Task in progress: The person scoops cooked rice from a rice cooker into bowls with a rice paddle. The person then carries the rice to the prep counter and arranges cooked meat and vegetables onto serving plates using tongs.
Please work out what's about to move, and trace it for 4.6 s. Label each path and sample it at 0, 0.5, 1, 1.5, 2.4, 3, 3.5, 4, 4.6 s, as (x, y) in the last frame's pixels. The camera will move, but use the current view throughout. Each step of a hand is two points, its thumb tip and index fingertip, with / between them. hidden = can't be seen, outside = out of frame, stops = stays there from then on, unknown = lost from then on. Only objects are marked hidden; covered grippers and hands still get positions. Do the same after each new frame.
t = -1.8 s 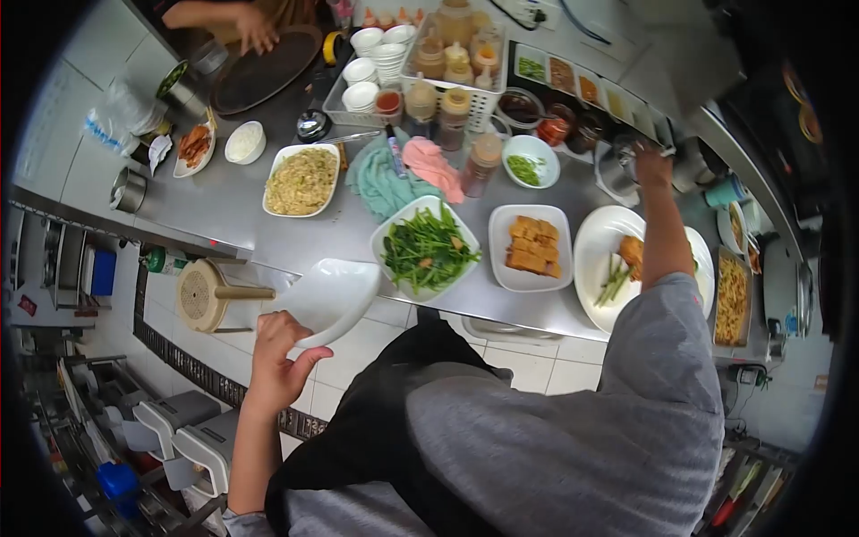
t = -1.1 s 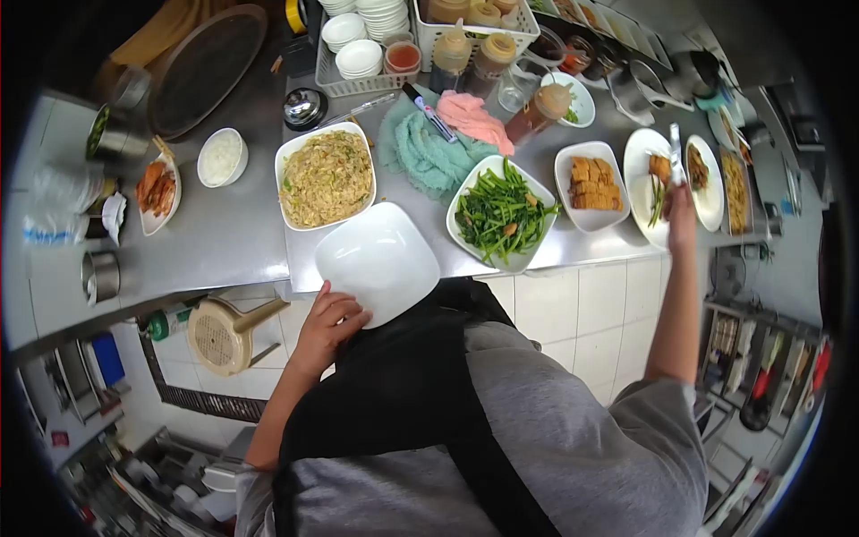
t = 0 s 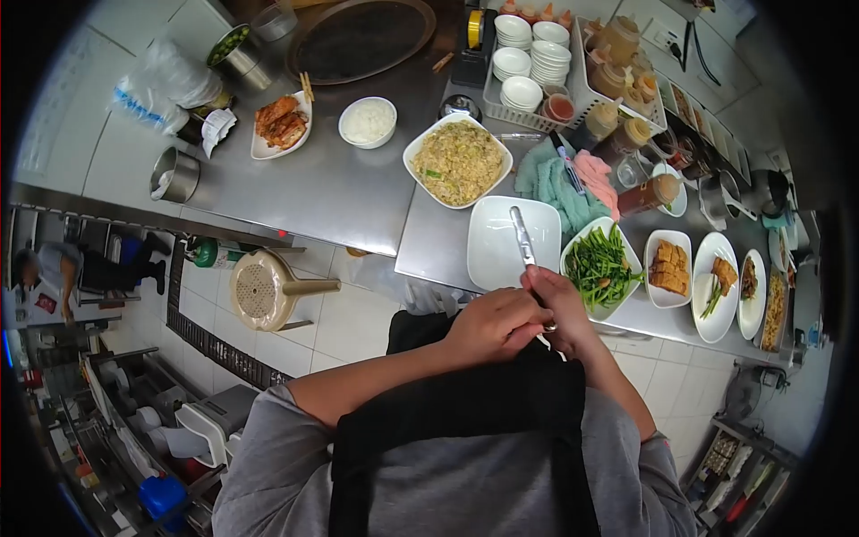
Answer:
metal tongs: (523, 242) (608, 270) (614, 277) (619, 283) (645, 259) (525, 246) (642, 282) (628, 292) (634, 296)
stir-fried leafy greens: (600, 266) (600, 266) (600, 266) (597, 265) (611, 258) (508, 254) (514, 250) stops
left hand: (540, 326)/(543, 316) (423, 191)/(429, 181) (374, 172)/(363, 154) (426, 252)/(419, 225) (475, 250)/(470, 224) (468, 249)/(465, 223) (463, 246)/(467, 221) (508, 270)/(514, 258) (547, 274)/(554, 266)
right hand: (532, 267)/(525, 289) (596, 292)/(624, 277) (610, 288)/(631, 278) (620, 293)/(634, 302) (648, 275)/(654, 298) (533, 264)/(564, 252) (644, 296)/(654, 291) (626, 304)/(645, 304) (633, 309)/(648, 308)

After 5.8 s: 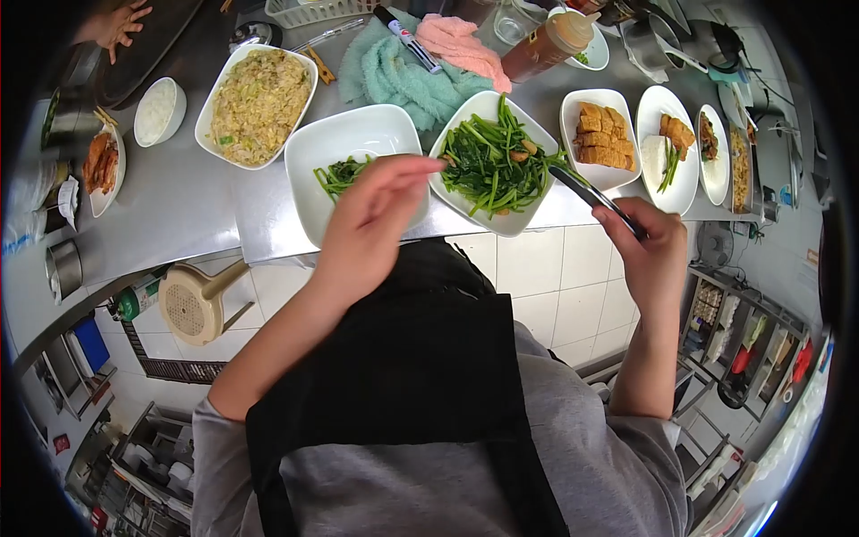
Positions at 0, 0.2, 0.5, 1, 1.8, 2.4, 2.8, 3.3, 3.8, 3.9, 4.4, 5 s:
metal tongs: (593, 199) (584, 226) (587, 246) (529, 191) (543, 183) (518, 178) (503, 175) (564, 185) (558, 175) (555, 174) (405, 180) (337, 194)
stir-fried leafy greens: (342, 176) (342, 176) (342, 176) (342, 176) (342, 176) (342, 176) (342, 176) (342, 176) (342, 176) (342, 176) (370, 174) (361, 179)
left hand: (422, 191)/(433, 167) (440, 121)/(506, 147) (447, 123)/(540, 174) (266, 318)/(279, 316) (264, 352)/(252, 344) (260, 330)/(248, 319) (252, 320)/(245, 308) (283, 240)/(283, 212) (296, 224)/(297, 180) (288, 221)/(288, 180) (287, 220)/(279, 189) (286, 227)/(270, 194)
right hand: (597, 212)/(609, 213) (573, 247)/(599, 234) (574, 278)/(605, 255) (529, 208)/(567, 213) (564, 202)/(576, 220) (505, 176)/(540, 165) (510, 190)/(538, 185) (580, 207)/(595, 232) (571, 196)/(590, 223) (571, 196)/(590, 222) (404, 201)/(455, 180) (365, 224)/(395, 199)

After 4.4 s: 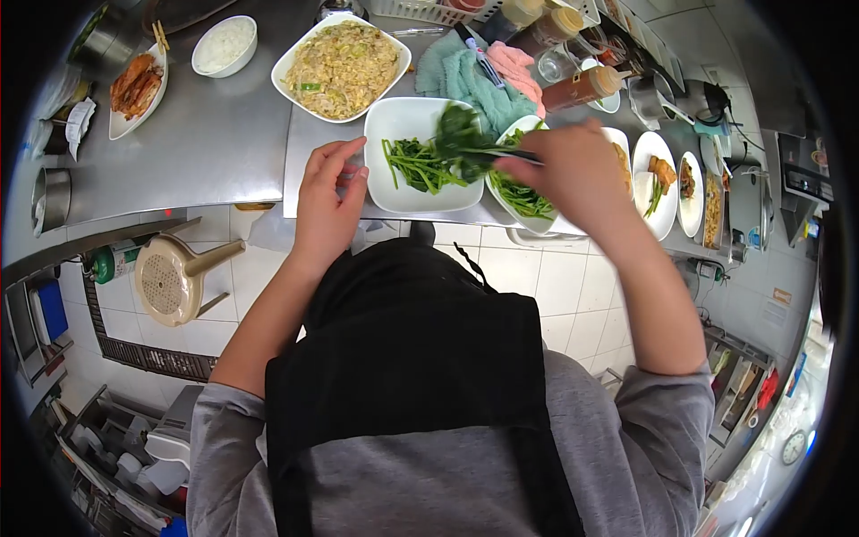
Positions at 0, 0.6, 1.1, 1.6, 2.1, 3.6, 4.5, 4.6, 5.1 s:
metal tongs: (499, 154) (446, 150) (582, 178) (552, 158) (559, 182) (607, 193) (603, 195) (607, 196) (557, 161)
stir-fried leafy greens: (446, 152) (425, 158) stops
left hand: (364, 172)/(365, 141) (354, 181)/(346, 147) stops
right hand: (500, 168)/(534, 163) (466, 179)/(502, 162) (589, 189)/(608, 192) (555, 167)/(586, 168) (575, 197)/(596, 194) (618, 207)/(633, 226) (609, 208)/(625, 222) (612, 207)/(628, 220) (560, 173)/(583, 178)

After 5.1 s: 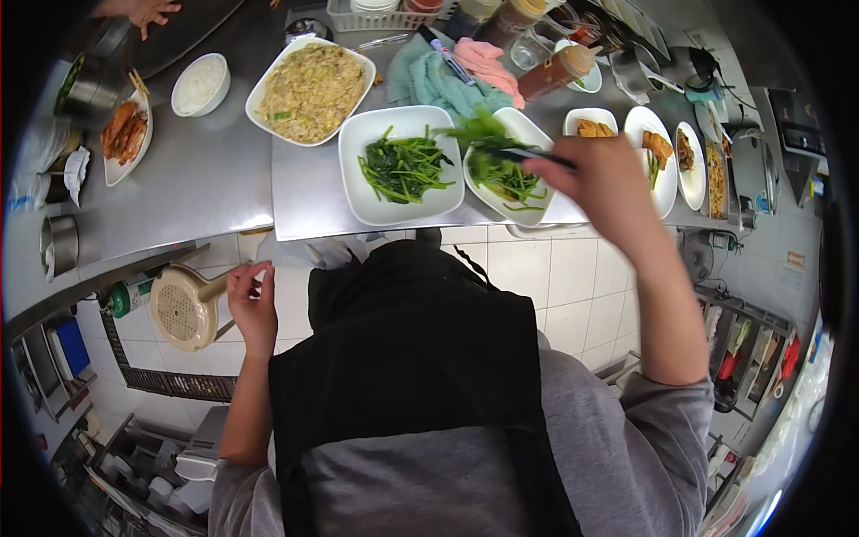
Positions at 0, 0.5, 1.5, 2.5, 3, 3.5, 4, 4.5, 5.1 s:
metal tongs: (526, 154) (424, 170) (542, 149) (559, 157) (523, 178) (541, 163) (576, 156) (407, 180) (505, 140)
left hand: (272, 271)/(269, 265) (264, 352)/(260, 343) (252, 325)/(248, 322) (257, 333)/(253, 329) (256, 337)/(251, 334) (255, 341)/(249, 339) (249, 337)/(244, 334) (249, 349)/(244, 346) (250, 349)/(244, 351)
right hand: (530, 166)/(557, 168) (440, 183)/(468, 180) (550, 167)/(566, 154) (563, 172)/(582, 171) (523, 190)/(555, 180) (548, 177)/(567, 173) (585, 170)/(611, 173) (426, 186)/(451, 171) (496, 167)/(524, 146)

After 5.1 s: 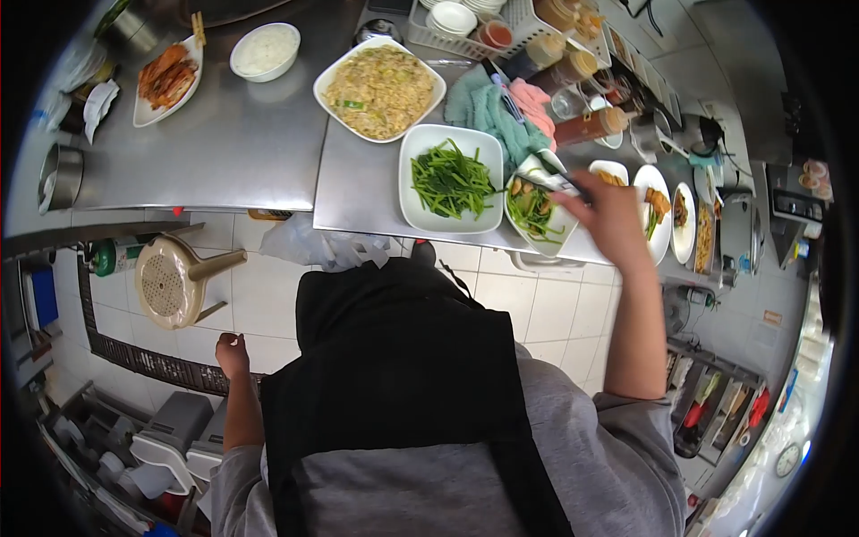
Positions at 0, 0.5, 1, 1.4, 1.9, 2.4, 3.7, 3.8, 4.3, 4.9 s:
metal tongs: (557, 179) (565, 196) (532, 208) (578, 209) (550, 217) (633, 229) (469, 185) (479, 176) (558, 210) (550, 223)
left hand: (240, 337)/(234, 338) (245, 312)/(238, 311) (252, 314)/(244, 314) (252, 310)/(245, 311) (253, 312)/(246, 313) (249, 315)/(244, 315) (242, 329)/(238, 326) (241, 327)/(236, 324) (242, 316)/(237, 310) (245, 315)/(240, 311)
right hand: (549, 199)/(568, 186) (567, 207)/(589, 221) (537, 219)/(562, 229) (584, 223)/(603, 229) (553, 229)/(572, 239) (624, 235)/(642, 249) (484, 199)/(511, 202) (491, 194)/(518, 199) (557, 221)/(580, 225) (553, 234)/(577, 244)

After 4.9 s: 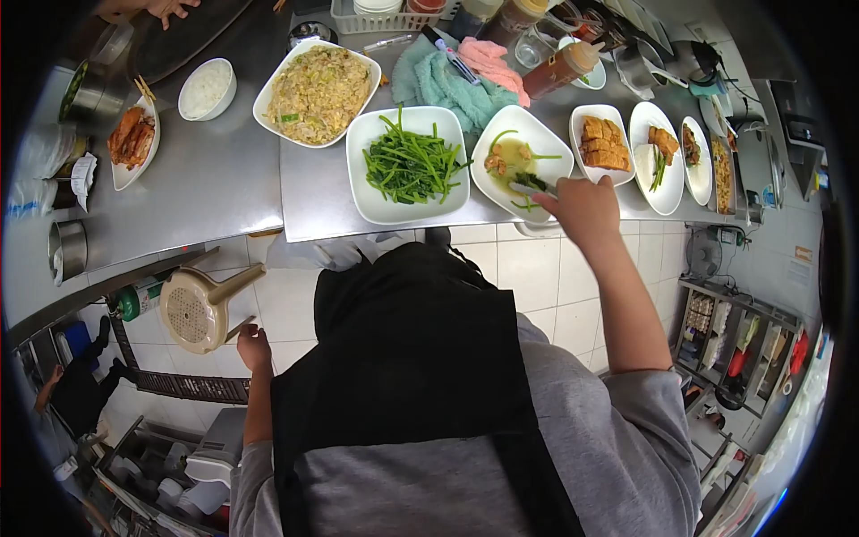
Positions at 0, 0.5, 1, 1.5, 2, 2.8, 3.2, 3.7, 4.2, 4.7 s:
metal tongs: (533, 187) (555, 166) (451, 152) (516, 133) (515, 163) (436, 163) (525, 170) (451, 168) (537, 149) (473, 149)
left hand: (260, 330)/(254, 327) (260, 327)/(255, 325) (261, 333)/(255, 329) (259, 333)/(256, 333) (256, 325)/(251, 323) (259, 312)/(252, 309) (258, 346)/(251, 343) (263, 322)/(255, 318) (261, 345)/(254, 341) (262, 335)/(254, 331)
right hand: (537, 198)/(568, 204) (563, 180)/(586, 189) (450, 173)/(492, 166) (510, 157)/(547, 155) (518, 179)/(544, 174) (450, 184)/(483, 170) (528, 188)/(554, 181) (465, 183)/(495, 178) (544, 163)/(567, 154) (493, 160)/(513, 144)

